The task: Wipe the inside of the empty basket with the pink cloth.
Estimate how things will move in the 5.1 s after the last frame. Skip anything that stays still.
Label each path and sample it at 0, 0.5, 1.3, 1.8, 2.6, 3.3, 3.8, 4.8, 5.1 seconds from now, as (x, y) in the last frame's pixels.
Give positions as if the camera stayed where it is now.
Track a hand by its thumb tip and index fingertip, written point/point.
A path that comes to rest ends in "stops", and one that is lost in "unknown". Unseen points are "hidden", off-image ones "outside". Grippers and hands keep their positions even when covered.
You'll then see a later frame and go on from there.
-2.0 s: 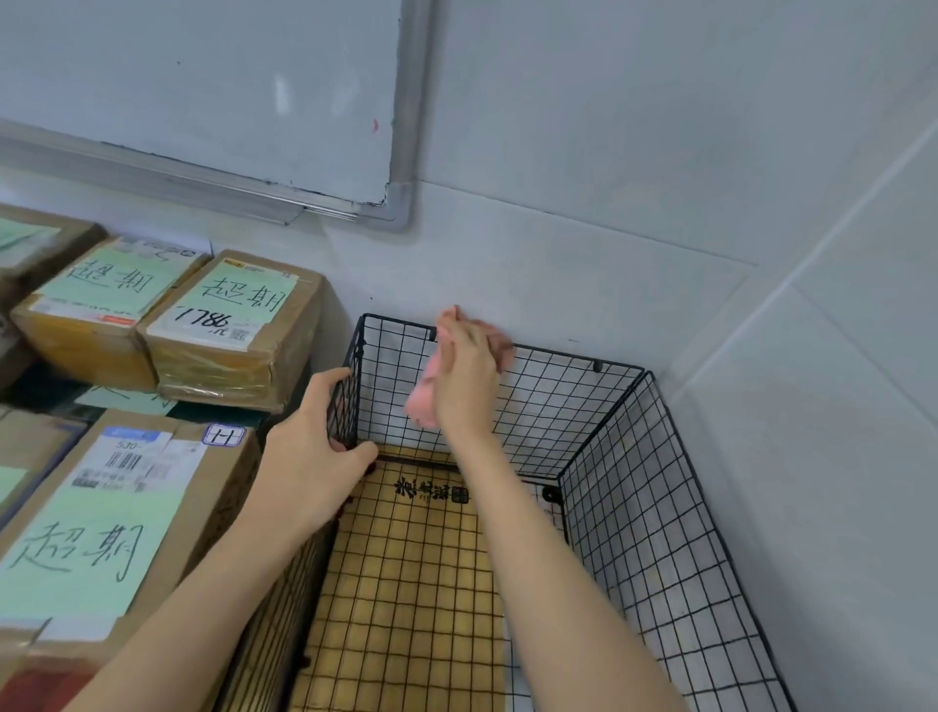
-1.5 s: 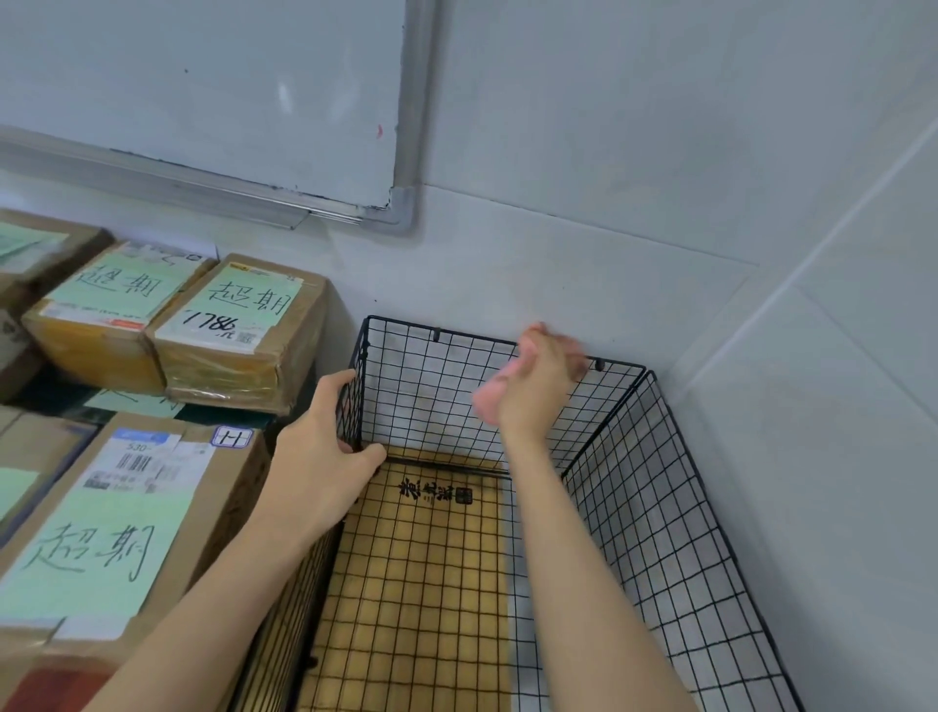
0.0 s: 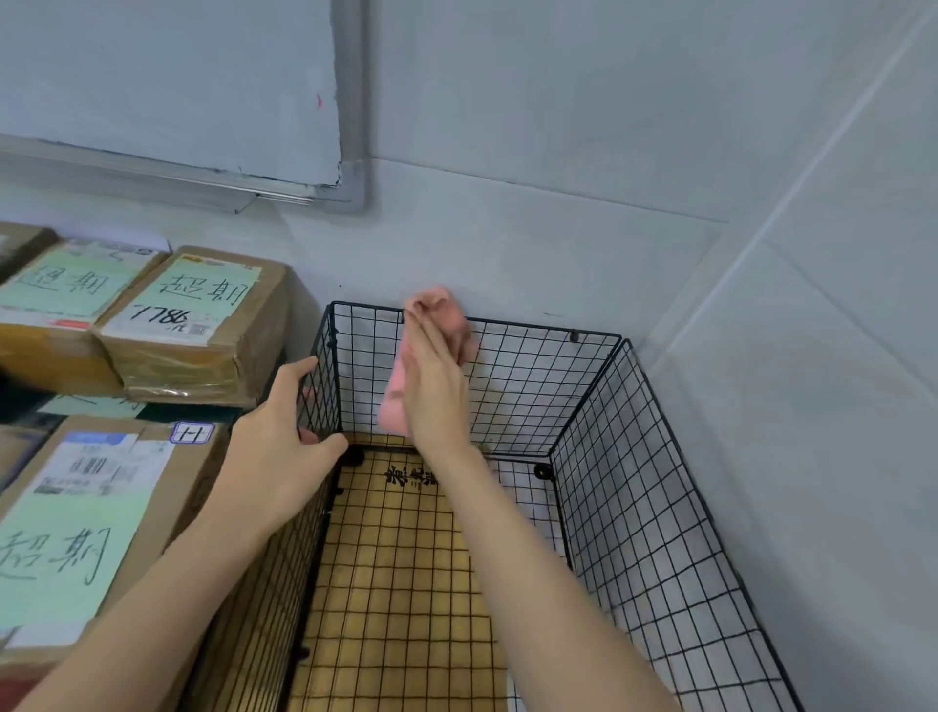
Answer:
pink cloth: (422, 357) (481, 344) (585, 366) (530, 362) (380, 400) (422, 371) (459, 367) (543, 349) (528, 448)
right hand: (405, 361)/(407, 307) (475, 319)/(474, 311) (575, 358)/(587, 325) (530, 342)/(541, 312) (342, 431)/(347, 391) (379, 388)/(390, 360) (436, 375)/(452, 347) (533, 357)/(532, 342) (516, 470)/(519, 440)

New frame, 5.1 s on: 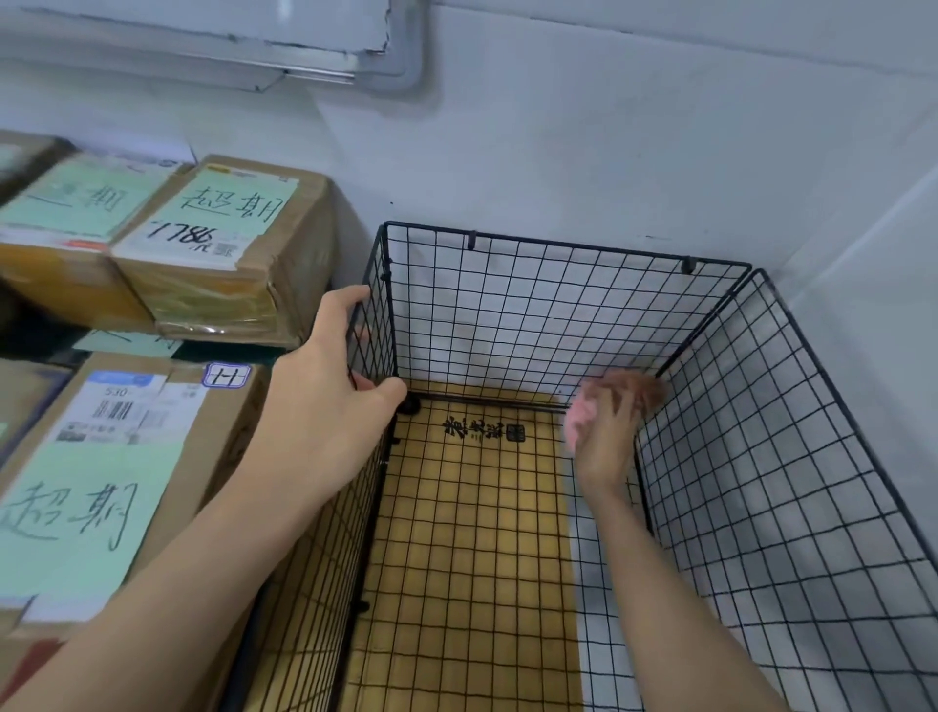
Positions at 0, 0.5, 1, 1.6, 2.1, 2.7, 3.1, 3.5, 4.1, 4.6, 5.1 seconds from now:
pink cloth: (604, 402) (655, 355) (528, 428) (480, 486) (475, 491) (488, 476) (492, 477) (399, 452) (585, 438) (580, 431) (554, 434)
right hand: (589, 426)/(593, 393) (633, 354)/(629, 330) (531, 423)/(525, 387) (470, 469)/(483, 434) (474, 496)/(478, 453) (501, 487)/(483, 453) (487, 488)/(495, 445) (389, 461)/(399, 420) (591, 448)/(607, 424) (576, 443)/(586, 415) (545, 443)/(556, 416)

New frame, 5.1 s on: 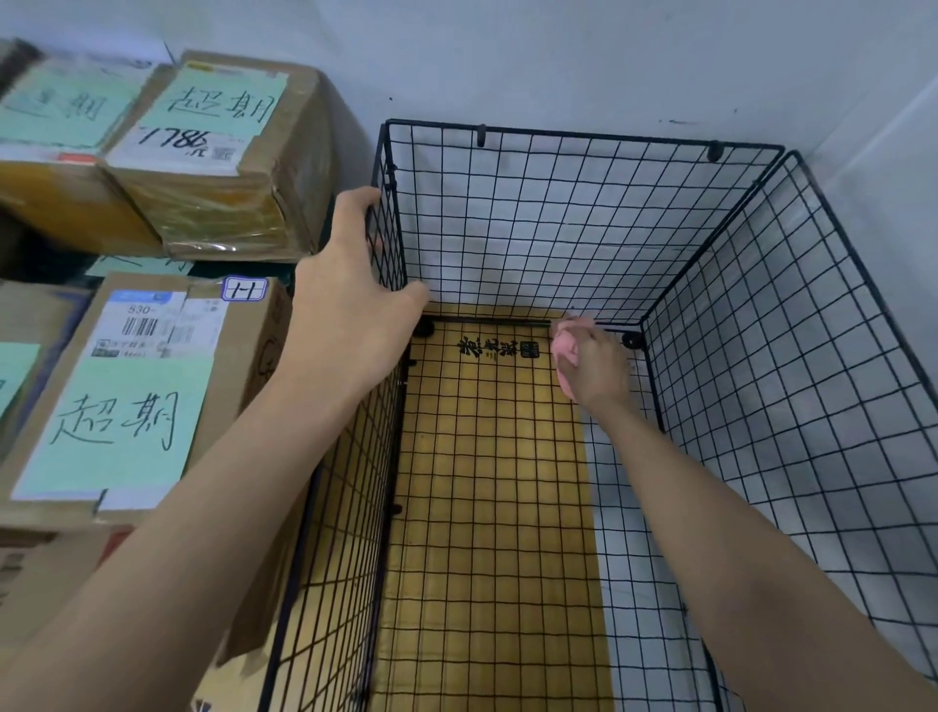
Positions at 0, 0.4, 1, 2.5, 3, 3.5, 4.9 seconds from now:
pink cloth: (569, 349) (459, 340) (615, 358) (407, 439) (629, 452) (418, 477) (483, 530)
left hand: (413, 273)/(389, 184) (412, 276)/(388, 186) (415, 271)/(388, 181) (410, 274)/(383, 185) (412, 273)/(381, 187) (408, 278)/(367, 193) (390, 478)/(331, 343)
right hand: (560, 358)/(570, 331) (457, 346)/(464, 325) (625, 385)/(627, 351) (398, 470)/(394, 412) (630, 489)/(633, 436) (424, 505)/(415, 456) (484, 555)/(484, 505)

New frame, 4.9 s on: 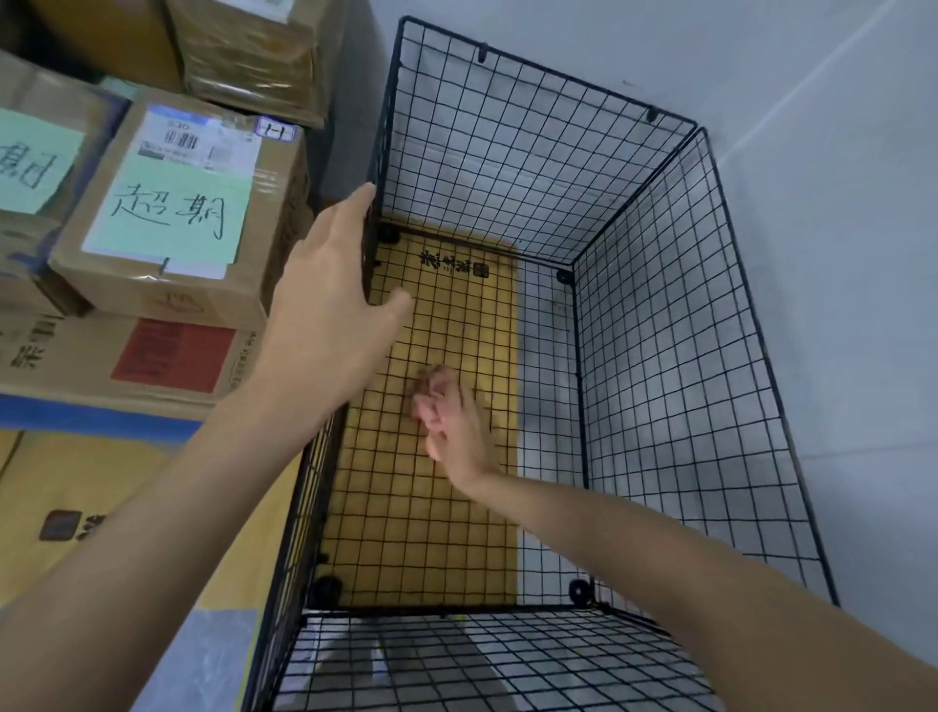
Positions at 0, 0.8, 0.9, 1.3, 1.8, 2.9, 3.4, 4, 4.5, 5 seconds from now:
pink cloth: (431, 402) (384, 428) (354, 468) (352, 591) (474, 442) (570, 593) (685, 326) (843, 637) (806, 518) (751, 363)
left hand: (402, 286)/(369, 174) (397, 281)/(370, 176) (396, 281)/(368, 175) (395, 278)/(365, 172) (395, 279)/(364, 173) (395, 272)/(363, 166) (396, 282)/(364, 179) (399, 290)/(373, 214) (390, 284)/(371, 216) (388, 290)/(373, 225)
right hand: (430, 422)/(434, 383) (376, 446)/(375, 417) (346, 482)/(342, 451) (366, 610)/(344, 583) (483, 461)/(473, 424) (562, 597)/(539, 591) (700, 350)/(672, 306) (850, 666)/(832, 620) (805, 537)/(803, 514) (768, 367)/(776, 386)

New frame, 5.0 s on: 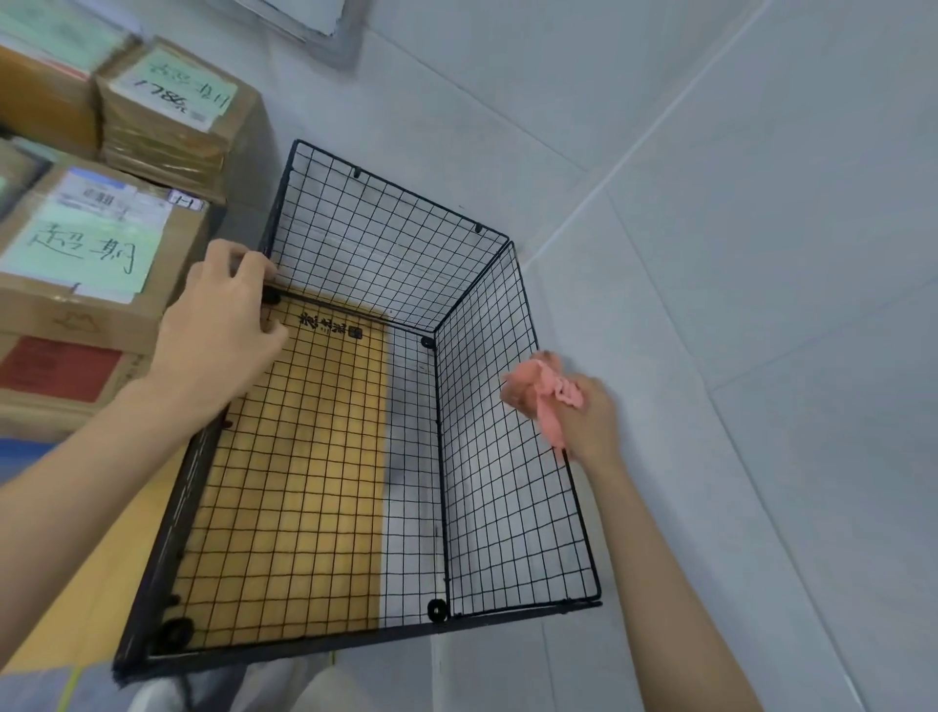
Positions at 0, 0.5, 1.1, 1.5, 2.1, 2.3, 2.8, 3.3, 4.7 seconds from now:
pink cloth: (541, 392) (542, 408) (550, 443) (543, 429) (519, 314) (511, 282) (508, 258) (525, 365) (512, 294)
left hand: (274, 324)/(266, 276) (280, 327)/(273, 280) (286, 332)/(279, 282) (278, 332)/(269, 268) (290, 343)/(285, 274) (286, 343)/(286, 279) (273, 338)/(269, 272) (278, 329)/(266, 272) (286, 328)/(277, 269)
right hand: (552, 395)/(555, 406) (547, 408)/(554, 420) (550, 436)/(556, 447) (543, 416)/(538, 413) (533, 309)/(526, 314) (524, 286)/(525, 285) (519, 262)/(516, 263) (534, 348)/(527, 366) (521, 291)/(524, 292)

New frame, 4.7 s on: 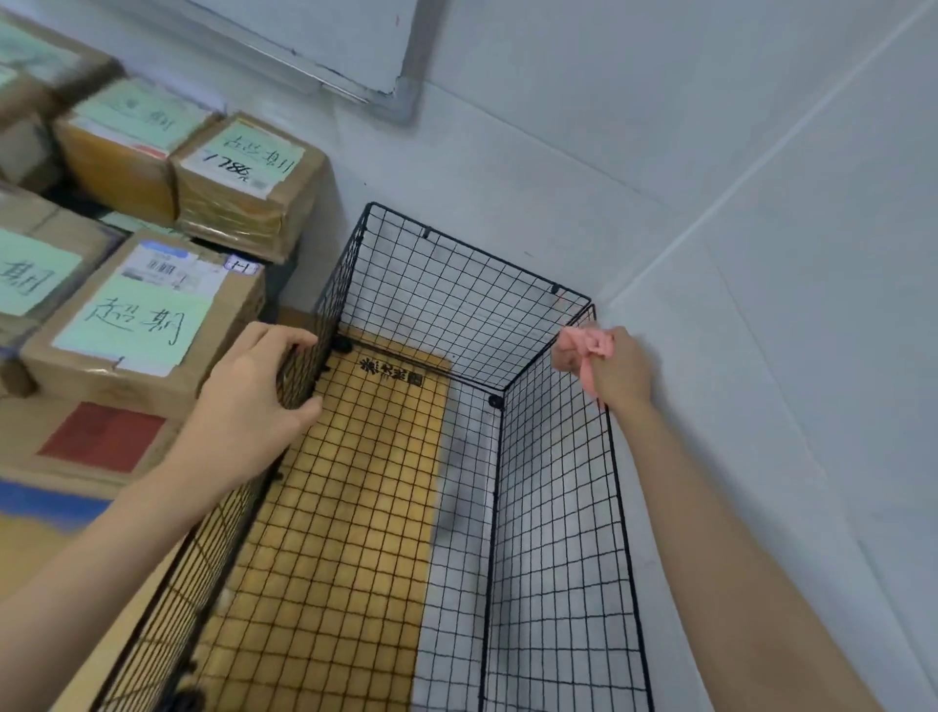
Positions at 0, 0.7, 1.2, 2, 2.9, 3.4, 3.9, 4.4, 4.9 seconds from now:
pink cloth: (582, 351) (604, 594) (610, 683) (594, 394) (553, 324) (574, 458) (607, 678) (559, 682) (563, 497)
left hand: (320, 399)/(316, 337) (320, 395)/(309, 333) (318, 402)/(310, 340) (327, 400)/(320, 345) (294, 390)/(277, 338) (294, 392)/(283, 338) (296, 399)/(279, 345) (304, 445)/(295, 369) (310, 435)/(300, 364)
right hand: (593, 348)/(597, 349) (607, 579)/(608, 589) (616, 682)/(615, 667) (611, 389)/(611, 385) (567, 319)/(566, 314) (576, 449)/(585, 457) (621, 707)/(622, 670) outside/(570, 664) (570, 508)/(555, 477)

